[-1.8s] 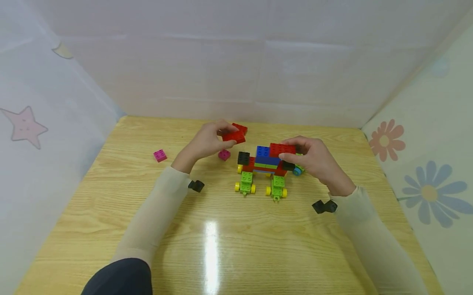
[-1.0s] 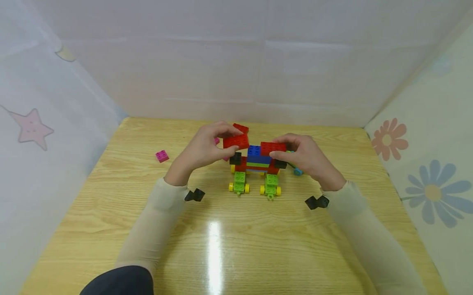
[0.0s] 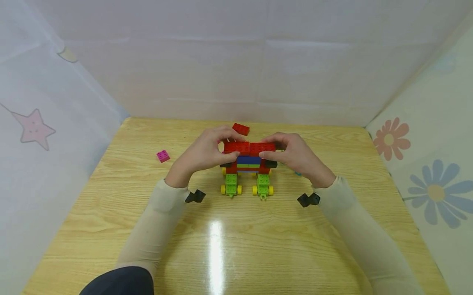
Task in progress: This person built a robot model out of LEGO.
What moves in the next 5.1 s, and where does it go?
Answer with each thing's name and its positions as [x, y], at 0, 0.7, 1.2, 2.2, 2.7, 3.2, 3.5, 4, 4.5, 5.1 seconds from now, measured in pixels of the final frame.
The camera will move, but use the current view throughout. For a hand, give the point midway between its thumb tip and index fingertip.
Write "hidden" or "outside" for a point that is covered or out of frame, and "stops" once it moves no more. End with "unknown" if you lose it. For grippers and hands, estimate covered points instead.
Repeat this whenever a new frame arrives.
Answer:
multicolored wheeled LEGO robot body: [248, 168] [248, 169] [248, 169] [247, 169] [247, 169] [246, 169] [244, 168] [237, 169] [235, 169] [233, 169]
red 2x4 LEGO brick: [262, 149] [261, 148] [260, 148] [260, 148] [259, 148] [259, 148] [257, 148] [250, 148] [248, 149] [245, 149]
red 2x4 LEGO brick: [236, 148] [237, 148] [236, 148] [236, 148] [235, 148] [234, 148] [232, 148] [225, 149] [222, 149] [219, 149]
left hand: [236, 148] [235, 149] [235, 149] [236, 151] [236, 151] [234, 151] [231, 150] [224, 150] stops
right hand: [254, 149] [244, 147] [239, 148] [239, 149] [239, 150] [241, 149] [243, 149] [242, 149] [239, 150] [236, 151]

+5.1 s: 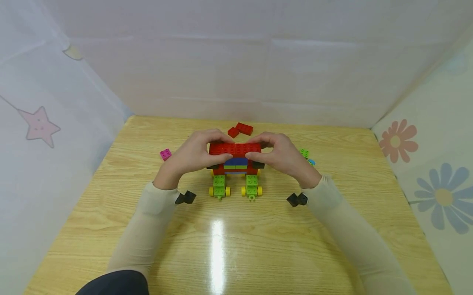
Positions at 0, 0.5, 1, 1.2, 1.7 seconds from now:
right hand: [240, 151] [238, 150] [237, 150] [238, 145] [243, 127]

